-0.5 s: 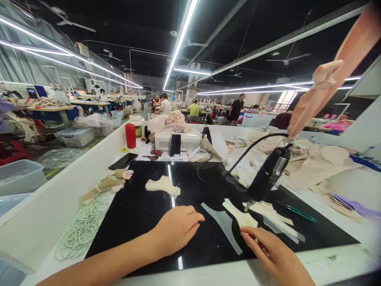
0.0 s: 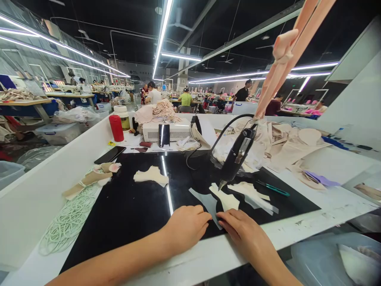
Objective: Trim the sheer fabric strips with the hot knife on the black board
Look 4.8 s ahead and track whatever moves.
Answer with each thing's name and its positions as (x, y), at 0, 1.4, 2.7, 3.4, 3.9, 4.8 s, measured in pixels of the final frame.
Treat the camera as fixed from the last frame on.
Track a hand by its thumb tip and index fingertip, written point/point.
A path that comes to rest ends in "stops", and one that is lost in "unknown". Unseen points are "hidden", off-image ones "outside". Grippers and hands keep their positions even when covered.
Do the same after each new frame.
sheer grey fabric strip: (208, 204) (184, 224) (174, 225) (171, 222) (165, 222) (174, 217)
left hand: (206, 225)/(209, 224) (176, 221)/(170, 230) (174, 210)/(175, 215) (167, 208)/(168, 212) (167, 207)/(169, 209) (168, 207)/(173, 210)
right hand: (222, 218)/(215, 218) (208, 236)/(200, 233) (196, 220)/(193, 224) (196, 221)/(194, 230) (188, 233)/(181, 237) (248, 207)/(244, 207)

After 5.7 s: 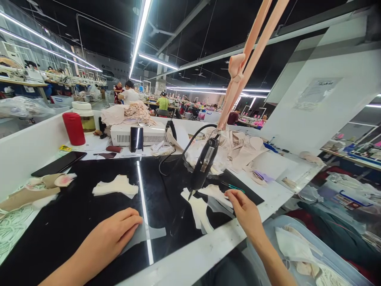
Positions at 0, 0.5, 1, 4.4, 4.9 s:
sheer grey fabric strip: (220, 198) (218, 195) (188, 244) (145, 239) (151, 244)
left hand: (135, 223)/(141, 227) (135, 223)/(141, 227) (143, 241)/(151, 226) (155, 243)/(152, 235) (160, 239)/(150, 250)
right hand: (225, 193)/(225, 194) (229, 193)/(226, 197) (183, 228)/(185, 239) (156, 239)/(154, 244) unknown

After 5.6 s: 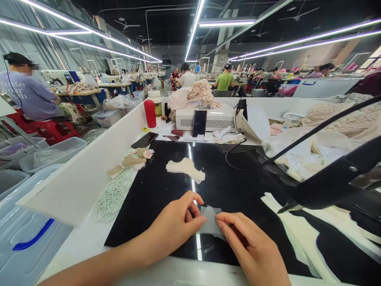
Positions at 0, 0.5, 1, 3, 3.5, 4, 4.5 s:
sheer grey fabric strip: (208, 222) (208, 221) (208, 222) (221, 232) stops
sheer grey fabric strip: (210, 221) (208, 220) (208, 221) (221, 232) stops
black corded hot knife: (342, 176) (342, 176) (342, 176) hidden (289, 172) (285, 171) (277, 168)
left hand: (204, 221)/(203, 210) (202, 221)/(197, 225) (200, 221)/(197, 228) (225, 253)/(209, 237) (222, 248)/(210, 233) stops
right hand: (221, 223)/(216, 224) (218, 219)/(213, 215) (217, 219)/(212, 216) unknown

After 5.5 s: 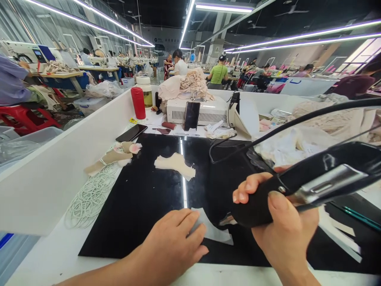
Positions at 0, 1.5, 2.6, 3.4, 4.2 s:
sheer grey fabric strip: (207, 226) (209, 227) (187, 229) (181, 237) (183, 244)
sheer grey fabric strip: (207, 226) (209, 227) (188, 229) (181, 237) (183, 243)
black corded hot knife: (307, 184) (358, 213) (244, 201) (242, 210) (234, 217)
left hand: (209, 247)/(203, 228) (208, 245)/(207, 229) (175, 239)/(172, 239) (172, 246)/(174, 241) (172, 262)/(176, 251)
right hand: (268, 187)/(277, 173) (300, 207)/(307, 191) (215, 206)/(228, 181) (208, 220)/(222, 189) (200, 216)/(216, 189)

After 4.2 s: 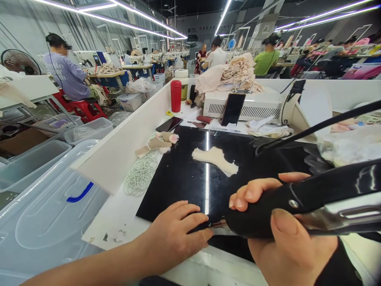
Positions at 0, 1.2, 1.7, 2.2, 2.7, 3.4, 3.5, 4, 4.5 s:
sheer grey fabric strip: (219, 228) (231, 220) (237, 223) (235, 223) (233, 226) (230, 217) (231, 212) (231, 206) (222, 205)
sheer grey fabric strip: (220, 228) (232, 220) (237, 223) (236, 223) (234, 226) (231, 217) (232, 212) (232, 206) (223, 205)
black corded hot knife: (310, 207) (337, 203) (334, 189) (318, 186) (317, 196) (334, 205) (346, 205) (380, 206) outside
left hand: (208, 240)/(212, 233) (216, 222)/(225, 215) (220, 240)/(239, 212) (220, 247)/(240, 212) (220, 254)/(242, 211) (221, 246)/(234, 217) (220, 234)/(223, 219) (206, 187)/(208, 191) (207, 186)/(213, 191)
right hand: (265, 197)/(279, 179) (305, 185)/(330, 172) (288, 177)/(311, 167) (281, 175)/(302, 167) (284, 187)/(299, 175) (295, 201)/(300, 180) (304, 199)/(309, 180) (319, 188)/(341, 179) (319, 185)/(342, 179)

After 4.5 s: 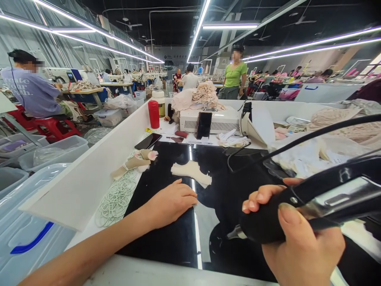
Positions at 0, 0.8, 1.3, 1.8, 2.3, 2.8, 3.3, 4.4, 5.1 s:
sheer grey fabric strip: (206, 222) (206, 228) (206, 230) (207, 233) (208, 229) (215, 228) (215, 230) (218, 228) (216, 233)
sheer grey fabric strip: (207, 222) (207, 228) (207, 230) (207, 233) (208, 229) (215, 228) (216, 230) (219, 228) (217, 233)
black corded hot knife: (316, 202) (305, 190) (299, 196) (293, 215) (297, 219) (322, 203) (310, 202) (309, 206) (333, 215)
left hand: (190, 204)/(197, 208) (212, 268)/(220, 227) (211, 270)/(220, 227) (212, 269)/(223, 226) (210, 259)/(219, 226) (208, 235)/(212, 242) (206, 244)/(217, 235) (206, 258)/(220, 244) (210, 262)/(213, 245)
right hand: (271, 194)/(286, 185) (255, 188)/(271, 179) (256, 195)/(269, 183) (260, 210)/(267, 193) (260, 217)/(268, 200) (283, 196)/(305, 186) (258, 200)/(272, 188) (257, 202)/(271, 191) (283, 201)/(308, 191)

